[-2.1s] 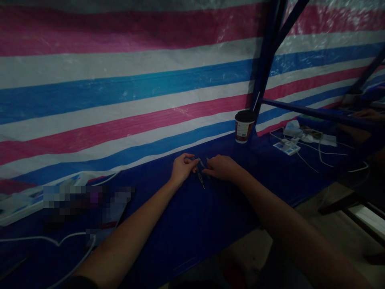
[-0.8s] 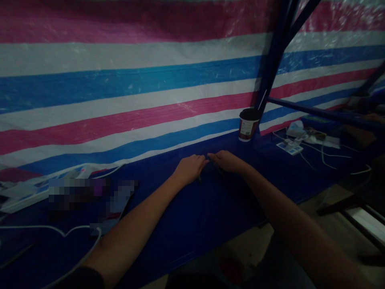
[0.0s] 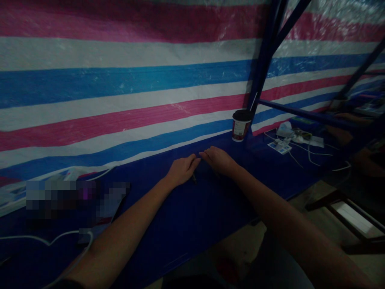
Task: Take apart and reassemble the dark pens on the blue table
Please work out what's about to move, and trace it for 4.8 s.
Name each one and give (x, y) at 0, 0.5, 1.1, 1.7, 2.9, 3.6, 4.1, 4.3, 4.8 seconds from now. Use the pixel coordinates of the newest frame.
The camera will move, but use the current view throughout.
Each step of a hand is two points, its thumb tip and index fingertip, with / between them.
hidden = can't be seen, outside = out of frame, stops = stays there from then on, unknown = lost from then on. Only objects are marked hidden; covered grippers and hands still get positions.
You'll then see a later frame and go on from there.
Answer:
dark pen: (199, 157) (202, 158) (202, 155) (202, 148) (203, 155) (203, 157) (199, 150) (195, 151) (190, 156)
left hand: (199, 160)/(196, 165) (197, 160)/(196, 161) (197, 159)/(198, 160) (195, 157)/(195, 155) (197, 158)/(197, 157) (197, 157)/(199, 156) (193, 150)/(193, 144) (190, 145)/(186, 138) (193, 148)/(188, 140)
right hand: (200, 155)/(204, 162) (204, 157)/(204, 154) (204, 154)/(206, 149) (210, 143)/(210, 140) (205, 150)/(210, 159) (206, 158)/(206, 158) (204, 148)/(206, 159) (199, 154)/(200, 162) (201, 156)/(207, 162)

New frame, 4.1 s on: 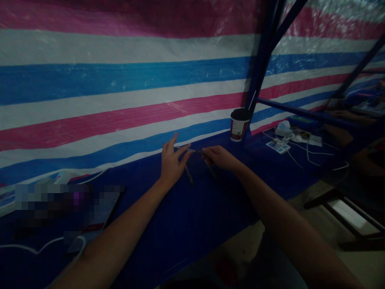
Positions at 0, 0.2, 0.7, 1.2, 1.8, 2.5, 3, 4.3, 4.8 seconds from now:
dark pen: (196, 151) (192, 153) (187, 157) (187, 165) (191, 166) (194, 175) stops
dark pen: (210, 168) (210, 168) (210, 168) (210, 168) (207, 165) (204, 157) (205, 157) (196, 158) (200, 159)
left hand: (190, 151)/(190, 145) (187, 146)/(182, 139) (190, 149)/(185, 140) (189, 152)/(188, 145) (191, 152)/(186, 146) (195, 162)/(192, 153) (198, 160)/(201, 154) (193, 156)/(186, 167) (194, 158)/(187, 168)
right hand: (202, 149)/(204, 160) (196, 156)/(197, 164) (198, 157)/(204, 163) (202, 158)/(206, 162) (202, 178)/(216, 175) (209, 162)/(210, 163) (207, 160)/(209, 162) (200, 152)/(204, 159) (202, 160)/(203, 154)

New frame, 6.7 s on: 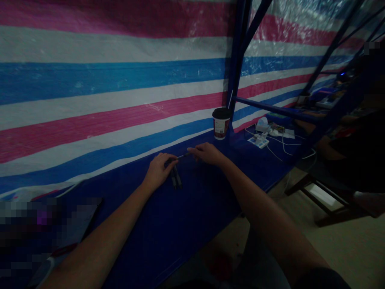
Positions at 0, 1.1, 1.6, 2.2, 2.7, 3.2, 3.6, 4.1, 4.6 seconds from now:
dark pen: (177, 176) (177, 176) (177, 176) (177, 176) (177, 176) (177, 176) (177, 176) (178, 177) (169, 177)
dark pen: (173, 178) (173, 178) (173, 178) (173, 178) (173, 178) (173, 178) (173, 178) (173, 181) (166, 182)
dark pen: (183, 157) (184, 160) (188, 164) (193, 164) (194, 165) (194, 165) (194, 166) stops
left hand: (176, 160)/(177, 159) (178, 161)/(180, 160) (182, 164)/(186, 162) (174, 157)/(175, 152) (173, 158)/(174, 159) (178, 160)/(177, 160) (179, 163)/(176, 161) (180, 163)/(174, 162) (170, 155)/(169, 163)
right hand: (188, 150)/(194, 157) (188, 160)/(193, 162) (191, 167)/(195, 171) (190, 163)/(183, 148) (189, 159)/(187, 147) (190, 160)/(187, 148) (189, 160)/(186, 147) (190, 163)/(187, 151) (192, 162)/(189, 151)

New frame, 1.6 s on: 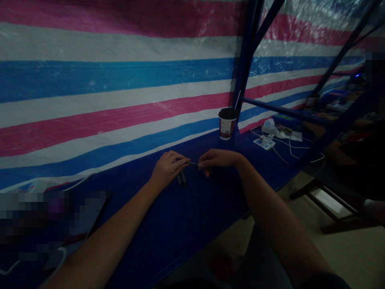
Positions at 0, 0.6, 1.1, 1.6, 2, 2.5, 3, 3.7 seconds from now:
dark pen: (183, 176) (183, 176) (183, 176) (183, 176) (183, 176) (183, 175) (175, 174) (185, 171)
dark pen: (193, 163) (198, 163) (198, 163) (198, 164) (199, 165) (200, 167) (201, 166) (203, 165)
left hand: (187, 163)/(191, 161) (180, 155)/(181, 150) (178, 156)/(179, 157) (183, 158)/(182, 159) (184, 161)/(180, 159) (185, 162)/(179, 160) (175, 153)/(174, 161) (180, 152)/(178, 154)
right hand: (196, 166)/(200, 170) (195, 162)/(188, 147) (194, 158)/(193, 146) (195, 159)/(192, 147) (194, 159)/(192, 146) (195, 161)/(192, 150) stops

